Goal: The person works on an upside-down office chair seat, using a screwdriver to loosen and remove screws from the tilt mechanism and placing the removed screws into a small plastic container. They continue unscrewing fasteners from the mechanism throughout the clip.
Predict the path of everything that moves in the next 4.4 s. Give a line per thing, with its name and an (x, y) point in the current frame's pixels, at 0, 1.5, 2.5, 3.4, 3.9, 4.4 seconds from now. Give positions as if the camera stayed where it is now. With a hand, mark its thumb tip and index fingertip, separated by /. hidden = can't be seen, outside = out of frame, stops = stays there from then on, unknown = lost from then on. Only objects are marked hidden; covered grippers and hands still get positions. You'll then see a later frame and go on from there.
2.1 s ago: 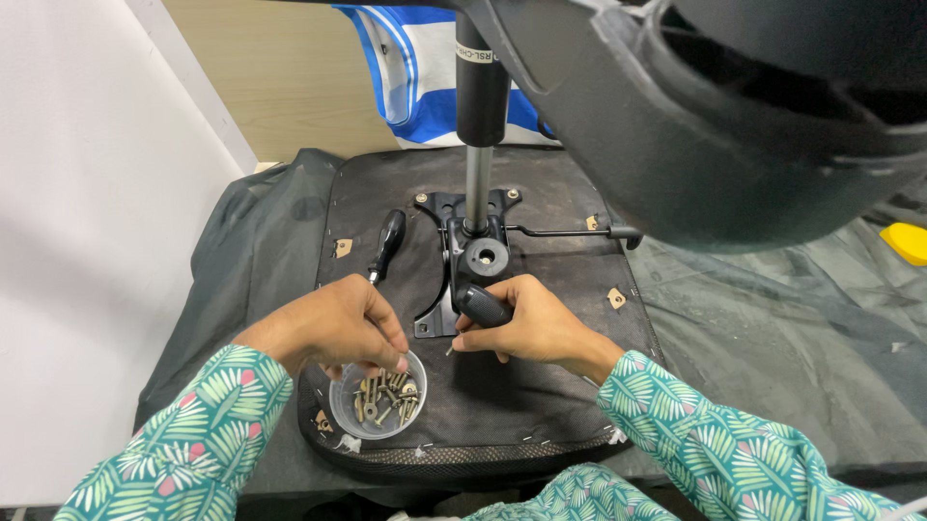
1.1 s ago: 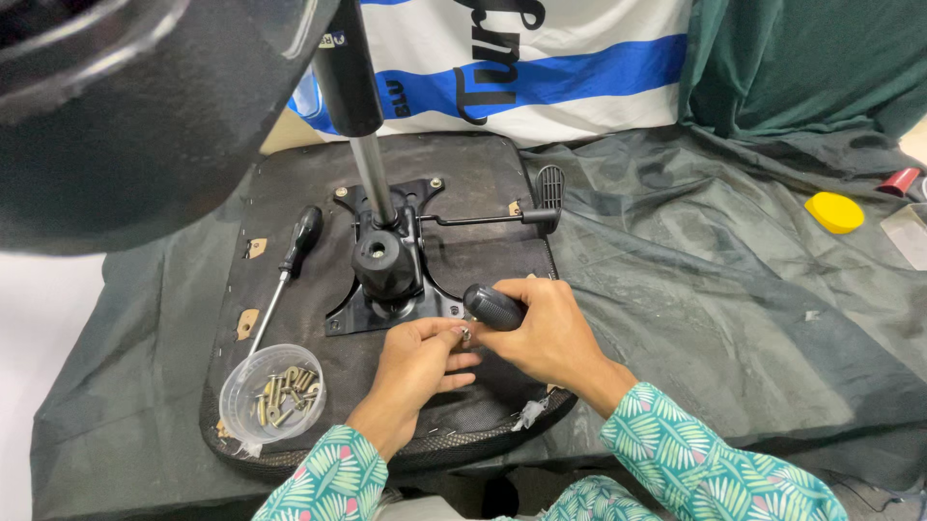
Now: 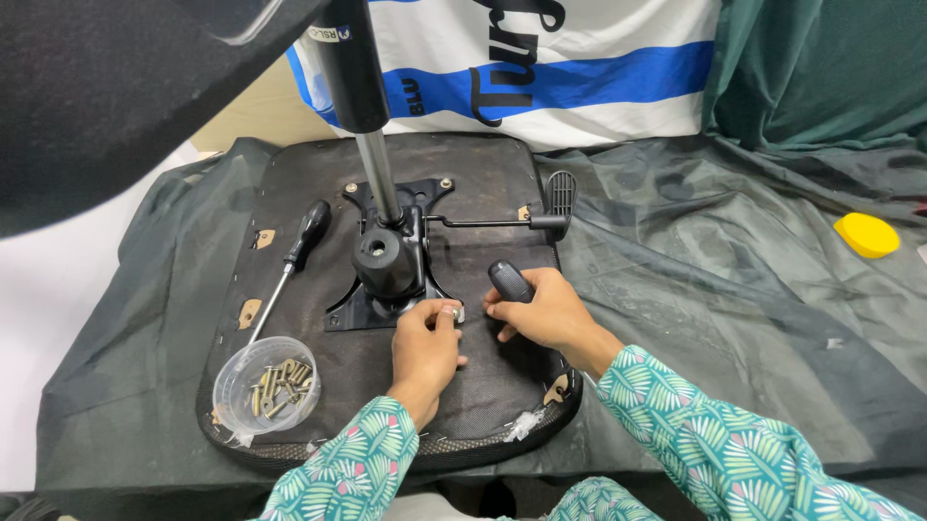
short black-handled screwdriver: (511, 287) (506, 225) (478, 227) (465, 223) (446, 227) (474, 231)
left hand: (448, 309)/(461, 309) (461, 309)/(458, 303) (462, 315)/(454, 309) (461, 307)/(453, 297) stops
right hand: (490, 308)/(487, 303) (498, 205)/(499, 171) (473, 220)/(468, 195) (444, 239)/(448, 199) (440, 258)/(447, 232) (447, 259)/(480, 235)

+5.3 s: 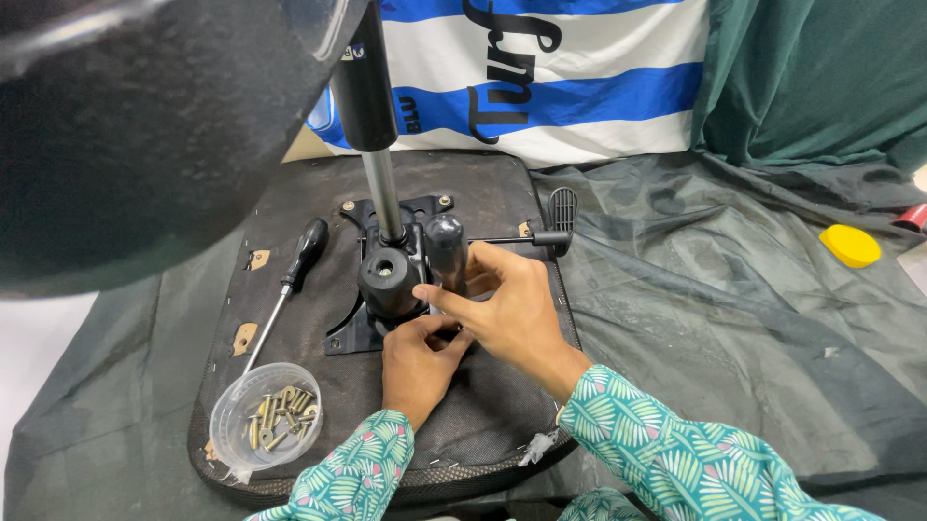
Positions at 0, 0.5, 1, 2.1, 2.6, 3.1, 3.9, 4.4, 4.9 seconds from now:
short black-handled screwdriver: (449, 266) (469, 251) (481, 235) (495, 302) (497, 300) (501, 248) (478, 249) (477, 262) (482, 257)
right hand: (423, 294)/(448, 283) (454, 277)/(449, 255) (448, 249)/(474, 249) (454, 320)/(481, 324) (458, 321)/(483, 326) (491, 242)/(489, 260) (459, 269)/(469, 253) (459, 282)/(463, 261) (444, 273)/(470, 260)

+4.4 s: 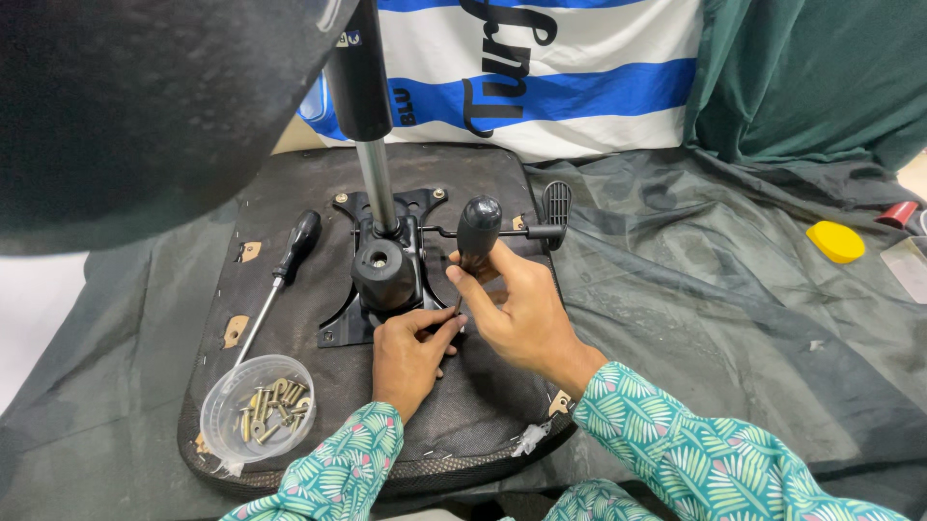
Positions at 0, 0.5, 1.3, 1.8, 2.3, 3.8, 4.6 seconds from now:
short black-handled screwdriver: (472, 255) (477, 250) (483, 297) (491, 298) (484, 292) (473, 249) (457, 260)
right hand: (454, 275)/(457, 254) (439, 266)/(465, 254) (453, 313)/(475, 317) (457, 311)/(478, 316) (472, 298)/(467, 312) (431, 263)/(464, 254) (427, 273)/(471, 268)

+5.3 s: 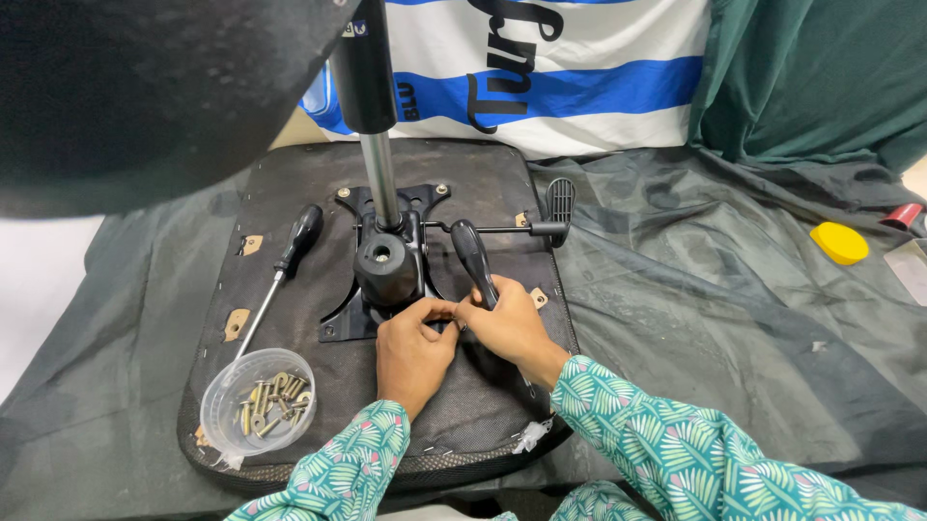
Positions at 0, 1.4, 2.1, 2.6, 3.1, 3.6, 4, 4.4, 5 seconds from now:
short black-handled screwdriver: (487, 289) (457, 243) (444, 250) (446, 256) (502, 228) (488, 293) stops
left hand: (457, 325)/(451, 311) (460, 315)/(451, 309) (457, 319)/(453, 311) (462, 317)/(453, 313) (464, 326)/(447, 306) (457, 322)/(450, 310) (461, 325)/(460, 310) (456, 325)/(449, 310) (440, 301)/(436, 309)
right hand: (460, 307)/(476, 310) (444, 269)/(438, 237) (431, 275)/(437, 251) (414, 281)/(465, 269) (473, 235)/(486, 248) (465, 315)/(483, 321) (467, 311)/(480, 323) (481, 289)/(477, 307) (472, 299)/(486, 278)

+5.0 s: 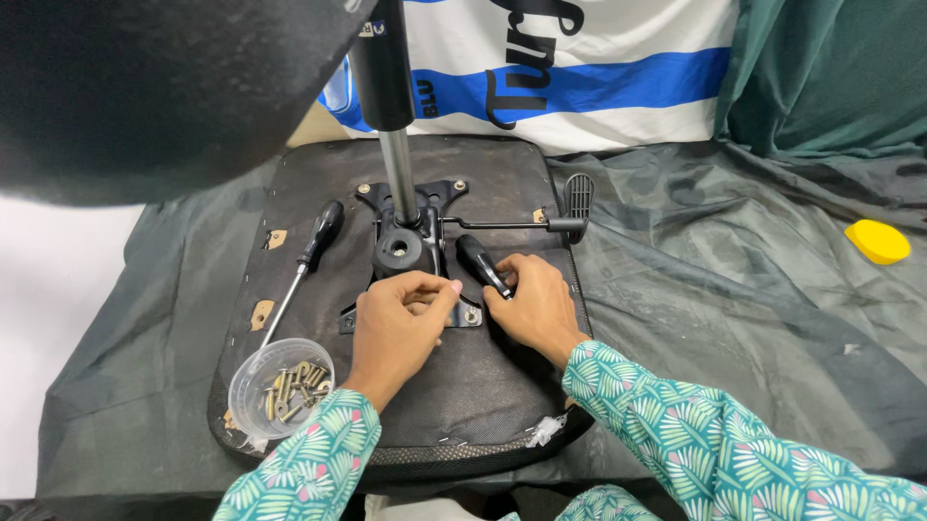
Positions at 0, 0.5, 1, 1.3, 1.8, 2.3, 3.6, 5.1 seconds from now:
long black-handled screwdriver: (303, 268) (303, 268) (307, 266) (281, 245) (264, 280) (299, 309) (518, 226) (485, 221)
left hand: (456, 290)/(453, 298) (328, 263)/(323, 265) (319, 273)/(296, 267) (294, 243)/(278, 242) (315, 269)/(259, 325) (345, 303)/(271, 353) (482, 312)/(478, 292) (482, 309)/(472, 298)
right hand: (487, 290)/(502, 270) (480, 297)/(487, 281) (480, 300)/(485, 287) (483, 294)/(489, 278) (452, 252)/(465, 261) (410, 276)/(411, 299) (512, 165)/(526, 187) (463, 224)/(499, 214)

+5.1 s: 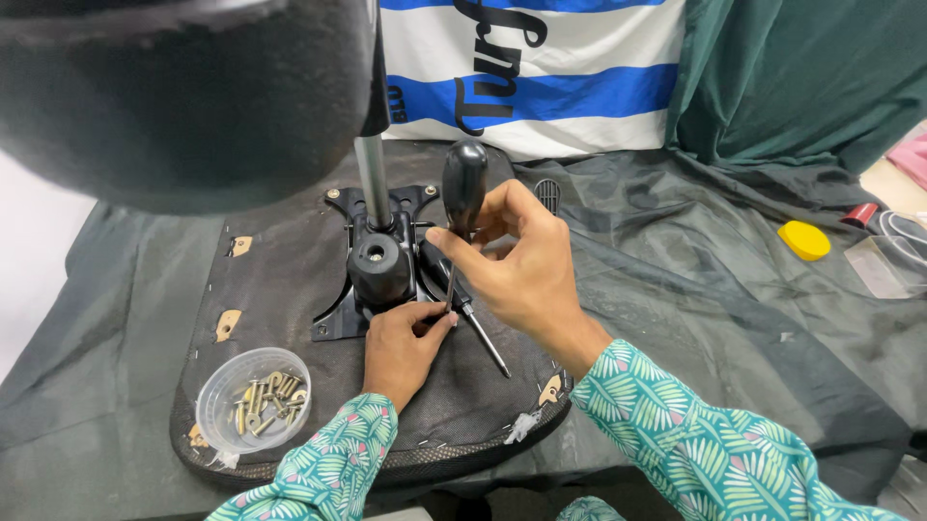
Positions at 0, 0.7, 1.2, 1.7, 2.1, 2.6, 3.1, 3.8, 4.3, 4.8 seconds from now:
long black-handled screwdriver: (459, 232) hidden hidden (474, 292) (499, 309) (504, 300) (497, 302) (492, 278) (506, 270) (515, 306)
left hand: (454, 316)/(445, 305) (445, 312)/(441, 301) (445, 312)/(439, 302) (445, 322)/(440, 310) (448, 322)/(442, 312) (451, 319)/(445, 308) (448, 322)/(446, 309) (452, 320)/(446, 308) (488, 316)/(443, 316) (464, 288)/(449, 309)
right hand: (436, 234)/(472, 222) (448, 248)/(444, 222) (472, 212)/(489, 190) (455, 303)/(463, 309) (460, 319)/(480, 311) (462, 318)/(486, 307) (460, 306)/(472, 307) (459, 273)/(467, 277) (496, 274)/(495, 269) (491, 298)/(506, 290)

